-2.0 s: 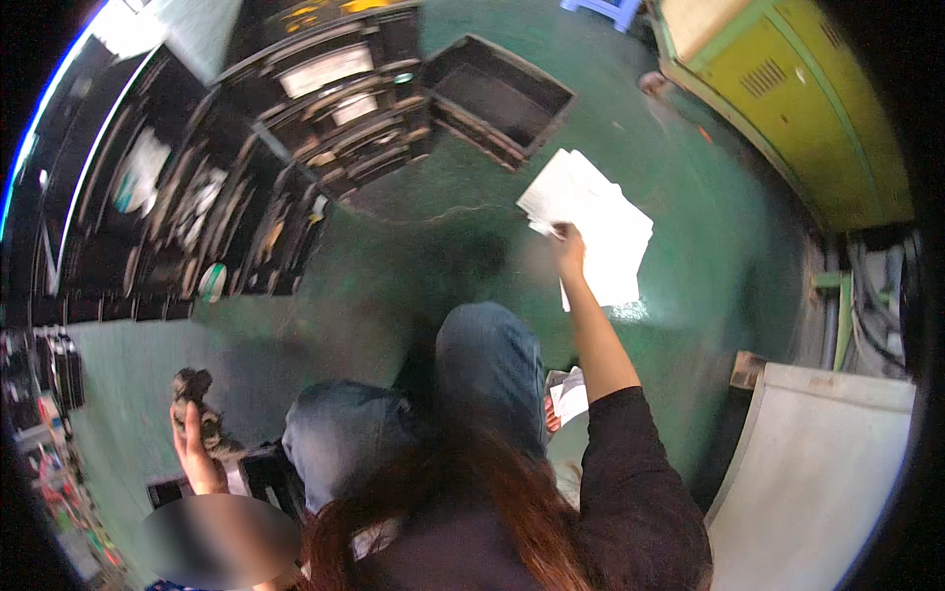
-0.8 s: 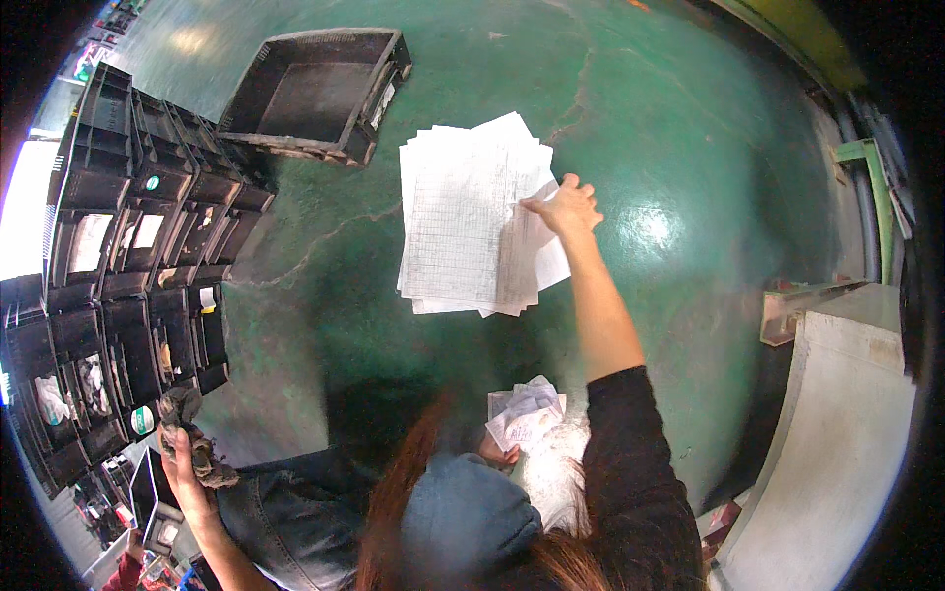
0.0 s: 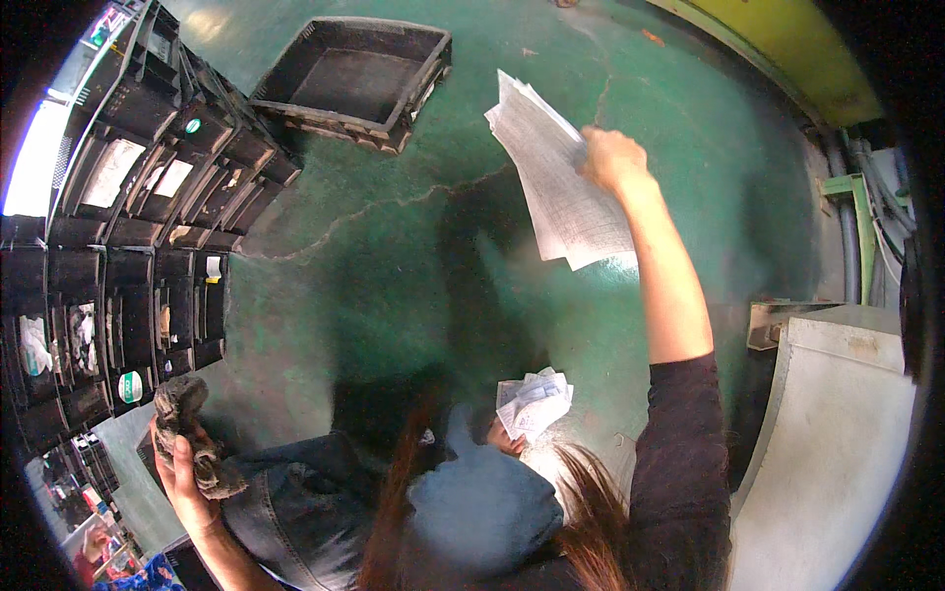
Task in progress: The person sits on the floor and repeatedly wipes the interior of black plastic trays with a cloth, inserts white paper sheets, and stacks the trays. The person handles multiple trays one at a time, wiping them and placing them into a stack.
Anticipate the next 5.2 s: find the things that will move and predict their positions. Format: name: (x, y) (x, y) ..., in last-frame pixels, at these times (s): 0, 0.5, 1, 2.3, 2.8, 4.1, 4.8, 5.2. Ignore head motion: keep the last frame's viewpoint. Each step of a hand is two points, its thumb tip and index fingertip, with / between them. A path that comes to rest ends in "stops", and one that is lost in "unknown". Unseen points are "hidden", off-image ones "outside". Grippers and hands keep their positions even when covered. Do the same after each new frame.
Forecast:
stack of white paper sheets: (561, 177) (552, 194) (595, 185) (626, 167) (537, 276) (377, 513) stops
dirty gray wiping cloth: (192, 433) (195, 444) (196, 438) (301, 365) hidden hidden hidden (457, 331)
black plastic tray: hidden hidden hidden hidden hidden outside (218, 574) (193, 491)
white paper liner sheet: hidden hidden hidden hidden hidden outside (226, 577) (184, 491)
left hand: (175, 436)/(169, 408) (176, 450)/(168, 418) (183, 444)/(172, 410) (300, 346)/(304, 328) (468, 246)/(481, 203) (211, 545)/(239, 538) outside (227, 548)/(181, 523)
right hand: (592, 159)/(589, 143) (601, 187)/(600, 171) (616, 225)/(626, 220) (647, 241)/(650, 232) (584, 253)/(570, 235) (384, 316)/(377, 309) (447, 308)/(437, 300) (457, 294)/(428, 267)

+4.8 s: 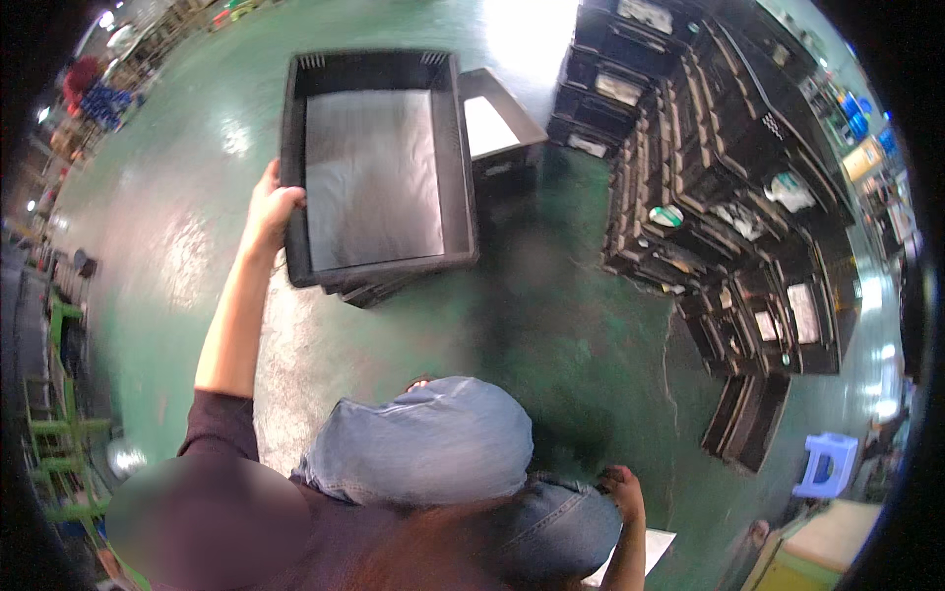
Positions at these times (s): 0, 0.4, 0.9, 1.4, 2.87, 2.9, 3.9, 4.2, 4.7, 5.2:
black plastic tray: (380, 167) (631, 329) (658, 434) (675, 422) (697, 360) (699, 356) (701, 359) (703, 357) (677, 380) (611, 395)
white paper liner sheet: (374, 179) (635, 316) (659, 421) hidden hidden hidden hidden hidden hidden (602, 403)
white paper label: hidden hidden (625, 475) (677, 452) (726, 382) (727, 377) (734, 384) (765, 429) (544, 550) (542, 545)
left hand: (301, 196)/(295, 160) (502, 281)/(562, 236) (645, 372)/(642, 366) (643, 348)/(631, 356) (742, 346)/(734, 322) (743, 345)/(736, 321) (745, 343)/(738, 317) (745, 331)/(735, 312) (737, 385)/(741, 336) (524, 359)/(552, 361)
right hand: (605, 481)/(608, 471) (613, 488)/(631, 467) (675, 499)/(681, 490) (705, 468)/(724, 473) (700, 394)/(708, 390) (700, 394)/(708, 389) (744, 400)/(741, 400) (765, 454)/(757, 457) (544, 550)/(551, 551) (536, 544)/(537, 554)

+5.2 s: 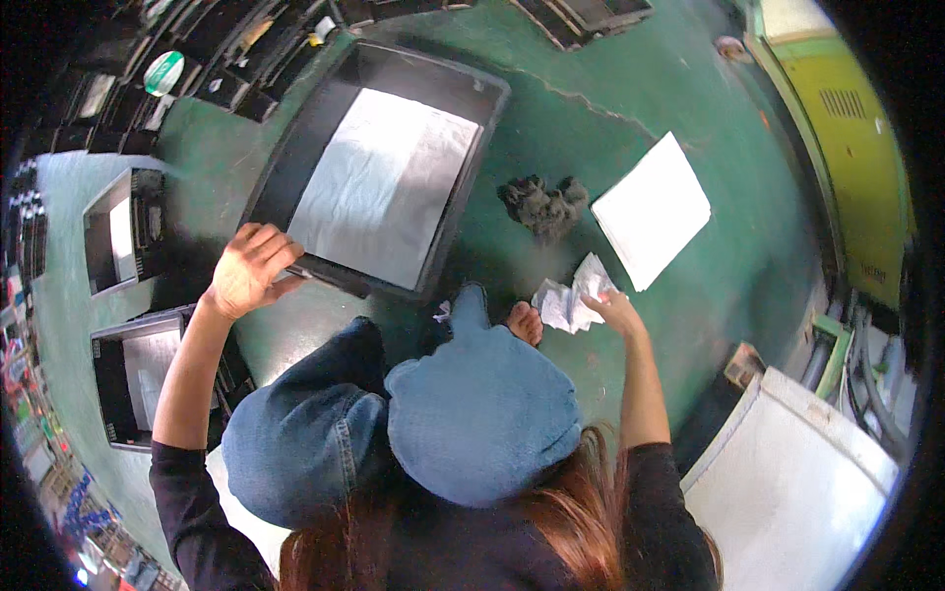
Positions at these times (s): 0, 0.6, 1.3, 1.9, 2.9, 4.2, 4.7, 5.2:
dirty gray wiping cloth: (542, 205) (542, 205) (542, 205) (542, 205) (542, 205) (560, 183) (674, 46) (443, 90)
black plastic tray: (376, 170) (321, 182) (309, 203) (333, 191) (370, 190) (353, 184) (365, 158) (408, 146)
white paper liner sheet: (382, 186) (354, 176) hidden hidden (376, 198) (646, 199) stops
white printed paper label: hidden hidden (343, 192) (497, 176) hidden (593, 293) stops
left hand: (294, 276)/(296, 248) (310, 162)/(318, 156) (282, 185)/(281, 150) (338, 169)/(331, 138) (289, 255)/(290, 262) (251, 217)/(277, 222) (328, 227)/(303, 207) (396, 216)/(386, 202)
right hand: (582, 297)/(599, 295) (425, 162)/(434, 146) (340, 157)/(350, 131) (557, 174)/(567, 168) (416, 165)/(421, 135) (618, 178)/(620, 167) unknown

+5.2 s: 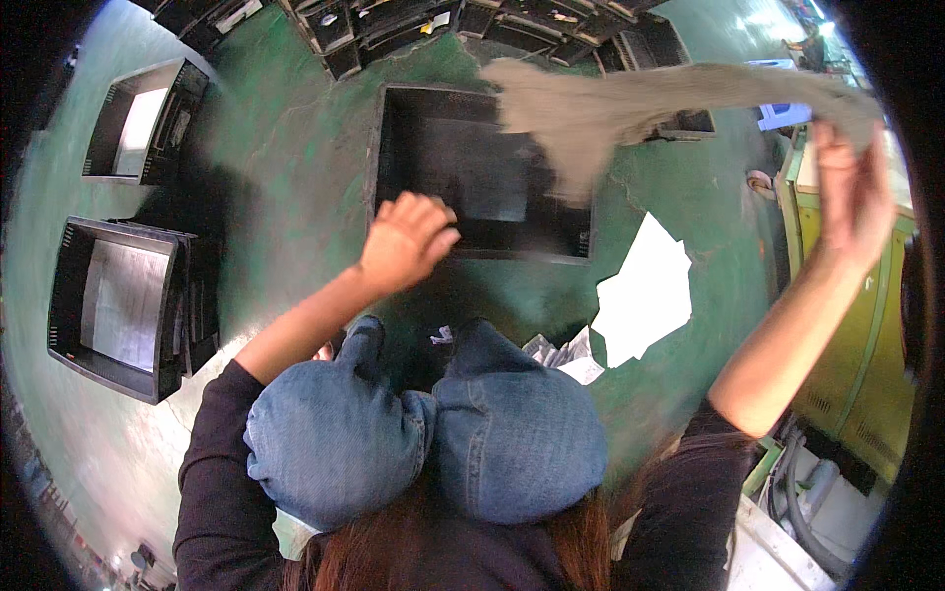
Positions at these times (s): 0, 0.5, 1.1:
dirty gray wiping cloth: (551, 140) (415, 125) (429, 111)
left hand: (446, 233)/(442, 216) (391, 135)/(374, 101) (396, 141)/(378, 105)

